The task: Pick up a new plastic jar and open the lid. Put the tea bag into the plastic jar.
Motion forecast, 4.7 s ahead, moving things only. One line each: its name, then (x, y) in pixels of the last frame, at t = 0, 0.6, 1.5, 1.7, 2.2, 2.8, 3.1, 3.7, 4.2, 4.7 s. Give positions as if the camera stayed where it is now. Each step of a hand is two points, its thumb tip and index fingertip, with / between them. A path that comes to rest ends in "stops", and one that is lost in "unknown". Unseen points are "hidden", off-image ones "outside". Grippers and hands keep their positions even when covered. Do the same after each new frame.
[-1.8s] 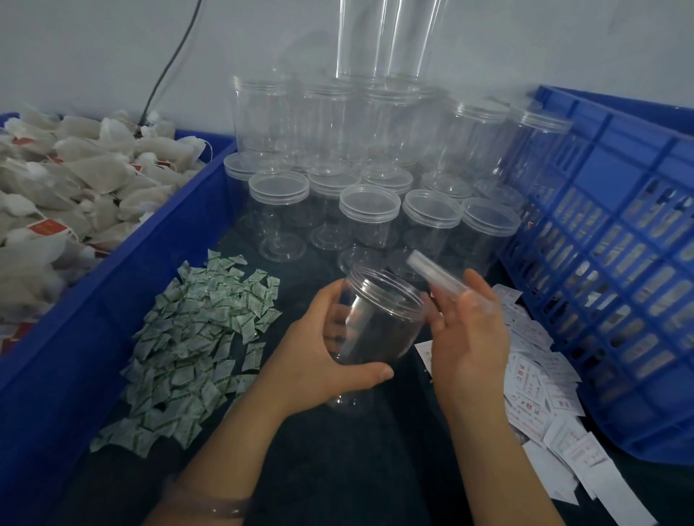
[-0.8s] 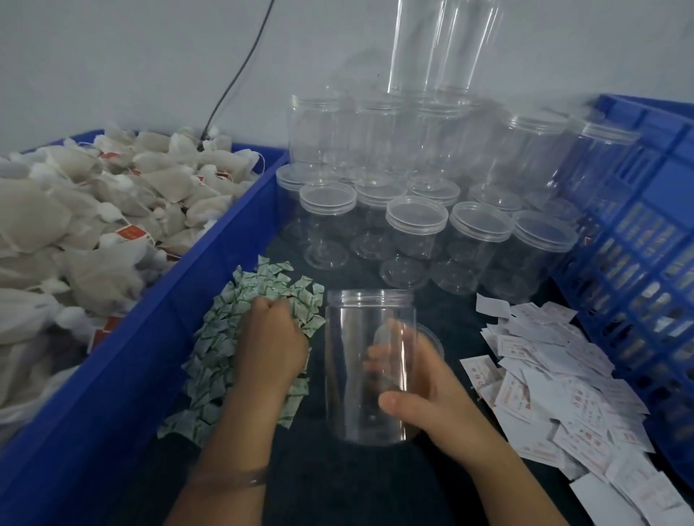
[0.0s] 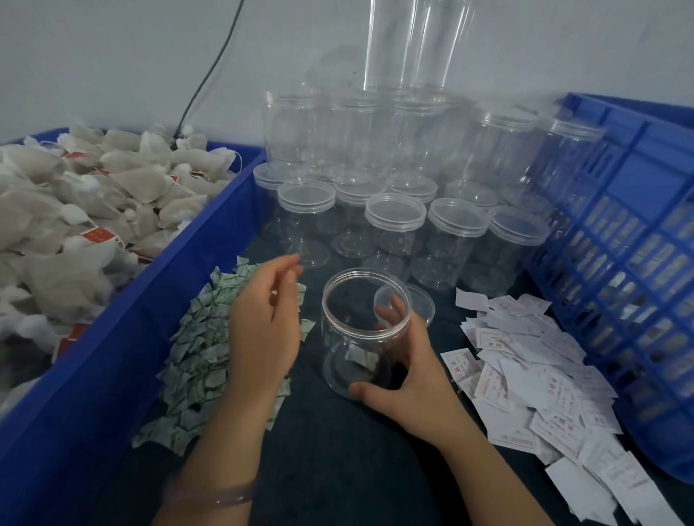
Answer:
clear plastic jar: (363, 334) (363, 315) (359, 295) (350, 311) (291, 296) (271, 321) (271, 325) (258, 327) (262, 328) (266, 335)
small green desiccant packet: (361, 357) (388, 328) hidden hidden hidden hidden hidden hidden hidden hidden
white tea bag with red tag: hidden hidden hidden hidden hidden (98, 196) (217, 206) (246, 361) stops
white tea bag with red tag: hidden hidden hidden hidden hidden hidden hidden hidden (65, 201) (243, 268)
left hand: (294, 268)/(302, 248) (276, 256)/(320, 258) (276, 313)/(277, 274) (258, 289)/(267, 249) (82, 274)/(116, 245) (127, 190)/(140, 123) (228, 174)/(228, 168) (76, 228)/(109, 215) (65, 135)/(62, 143) (252, 188)/(250, 194)
right hand: (349, 392)/(381, 298) (374, 362)/(382, 271) (343, 345)/(388, 271) (318, 363)/(360, 296) (252, 366)/(305, 274) (242, 386)/(284, 300) (241, 391)/(284, 296) (230, 406)/(278, 298) stops

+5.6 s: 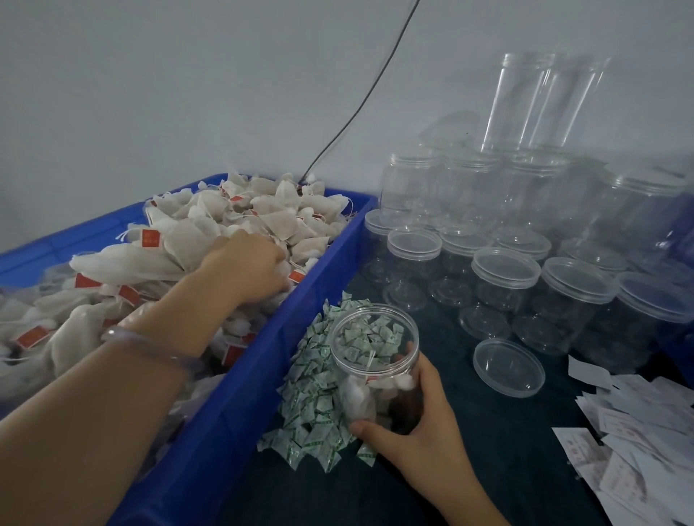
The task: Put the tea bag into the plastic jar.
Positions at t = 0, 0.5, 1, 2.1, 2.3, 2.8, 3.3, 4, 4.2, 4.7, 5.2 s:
white tea bag with red tag: hidden (271, 221) (380, 310) (405, 386) stops
white tea bag with red tag: hidden hidden hidden (298, 244) (353, 259) (386, 354) (383, 356) (382, 356) (382, 357) (379, 358) hidden
white tea bag with red tag: hidden hidden hidden hidden hidden hidden hidden (290, 242) (286, 243) (300, 245) (387, 333)
left hand: (284, 268)/(280, 260) (282, 210)/(270, 188) (414, 316)/(397, 299) (298, 218)/(313, 213) (361, 230)/(376, 232) (355, 255)/(371, 256) (295, 274)/(296, 269) (274, 233)/(276, 250) (272, 233)/(276, 255) (296, 214)/(303, 217) (400, 322)/(400, 308)
right hand: (347, 437)/(389, 341) (348, 436)/(392, 339) (349, 433)/(396, 340) (352, 437)/(398, 339) (350, 434)/(397, 339) (357, 429)/(403, 344) stops

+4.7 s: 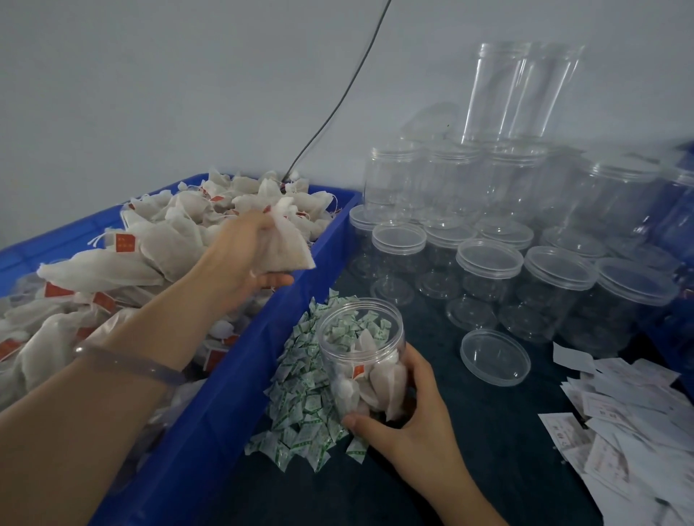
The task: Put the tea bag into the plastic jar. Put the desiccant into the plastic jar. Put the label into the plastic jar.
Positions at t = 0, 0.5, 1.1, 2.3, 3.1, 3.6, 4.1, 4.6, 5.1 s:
clear plastic jar: (362, 363) (370, 362) (472, 336) (485, 377) (485, 369) (483, 370) (483, 367) (470, 362) (477, 366)
white tea bag with red tag: (345, 395) (350, 392) (439, 356) hidden hidden hidden hidden hidden hidden
white tea bag with red tag: (389, 386) (392, 384) (490, 357) hidden hidden hidden hidden hidden hidden
white tea bag with red tag: (282, 243) (372, 328) (475, 307) (496, 356) (485, 355) (485, 357) (486, 355) (481, 355) (476, 356)
white paper label: hidden hidden hidden hidden hidden hidden (593, 369) (472, 361) hidden
left hand: (276, 212)/(284, 215) (384, 317)/(383, 302) (384, 289)/(420, 264) (506, 335)/(489, 293) (522, 405)/(472, 318) (520, 402)/(468, 318) (518, 405)/(469, 318) (513, 397)/(463, 316) (514, 404)/(458, 316)
right hand: (343, 431)/(384, 340) (346, 426)/(389, 342) (438, 388)/(495, 327) (452, 430)/(489, 363) (567, 388)/(573, 354) (587, 392)/(579, 391) (614, 363)/(615, 358) (478, 342)/(481, 350) (498, 365)/(524, 348)

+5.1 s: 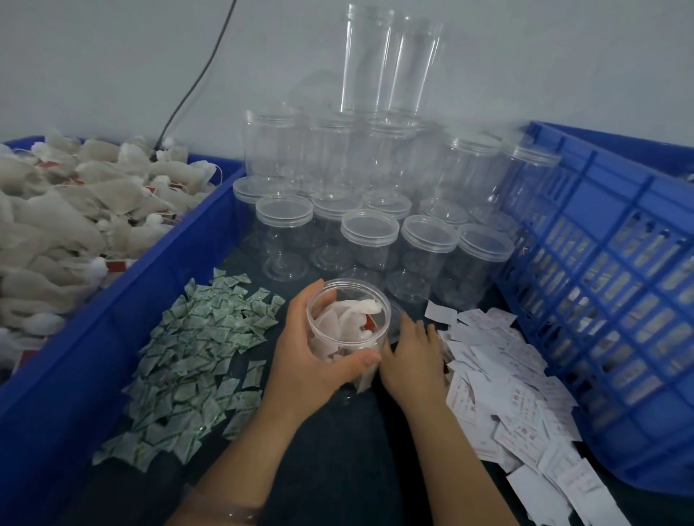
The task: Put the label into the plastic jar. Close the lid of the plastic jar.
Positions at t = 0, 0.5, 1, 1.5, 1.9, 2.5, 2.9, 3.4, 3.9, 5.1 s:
clear plastic jar: (347, 329) (343, 329) (337, 329) (334, 334) (335, 338) (336, 337) (336, 339) (330, 336) (331, 333) (341, 339)
clear round jar lid: (393, 323) (378, 292) (337, 303) (331, 307) (339, 296) (337, 311) (335, 313) (331, 313) (330, 310) (343, 308)
left hand: (377, 359)/(332, 283) (375, 360)/(328, 281) (363, 348)/(333, 289) (358, 351)/(328, 290) (360, 346)/(334, 290) (360, 351)/(331, 290) (362, 350)/(333, 293) (368, 350)/(336, 295) stops
right hand: (379, 327)/(404, 309) (388, 305)/(390, 288) (304, 343)/(336, 297) (305, 349)/(292, 273) (303, 327)/(308, 258) (308, 355)/(297, 279) (301, 351)/(290, 276) (295, 334)/(288, 293) (293, 325)/(294, 279) (340, 329)/(359, 305)

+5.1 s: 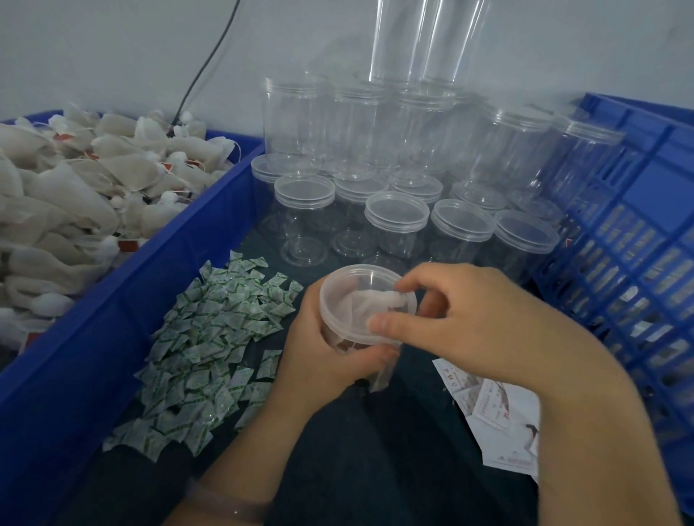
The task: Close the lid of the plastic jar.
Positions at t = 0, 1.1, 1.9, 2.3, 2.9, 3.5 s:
clear plastic jar: (363, 334) (365, 336) (354, 326) (354, 324) (350, 322) (348, 319)
clear round jar lid: (368, 302) (369, 305) (356, 300) (356, 297) (350, 297) (349, 293)
left hand: (394, 350)/(359, 281) (395, 353)/(358, 280) (386, 355)/(352, 280) (392, 353)/(348, 274) (393, 354)/(349, 271) (394, 335)/(352, 272)
right hand: (365, 327)/(384, 298) (333, 358)/(332, 259) (315, 336)/(321, 279) (311, 327)/(328, 278) (305, 327)/(320, 262) (301, 312)/(325, 257)

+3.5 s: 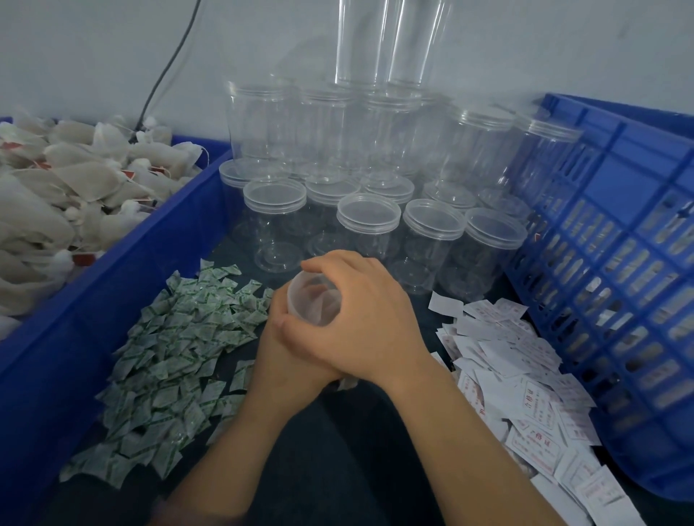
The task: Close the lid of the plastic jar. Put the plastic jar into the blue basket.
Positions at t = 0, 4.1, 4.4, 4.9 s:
left hand: (366, 338)/(324, 276) outside outside (572, 280)/(608, 252)
right hand: (270, 320)/(294, 262) outside outside outside

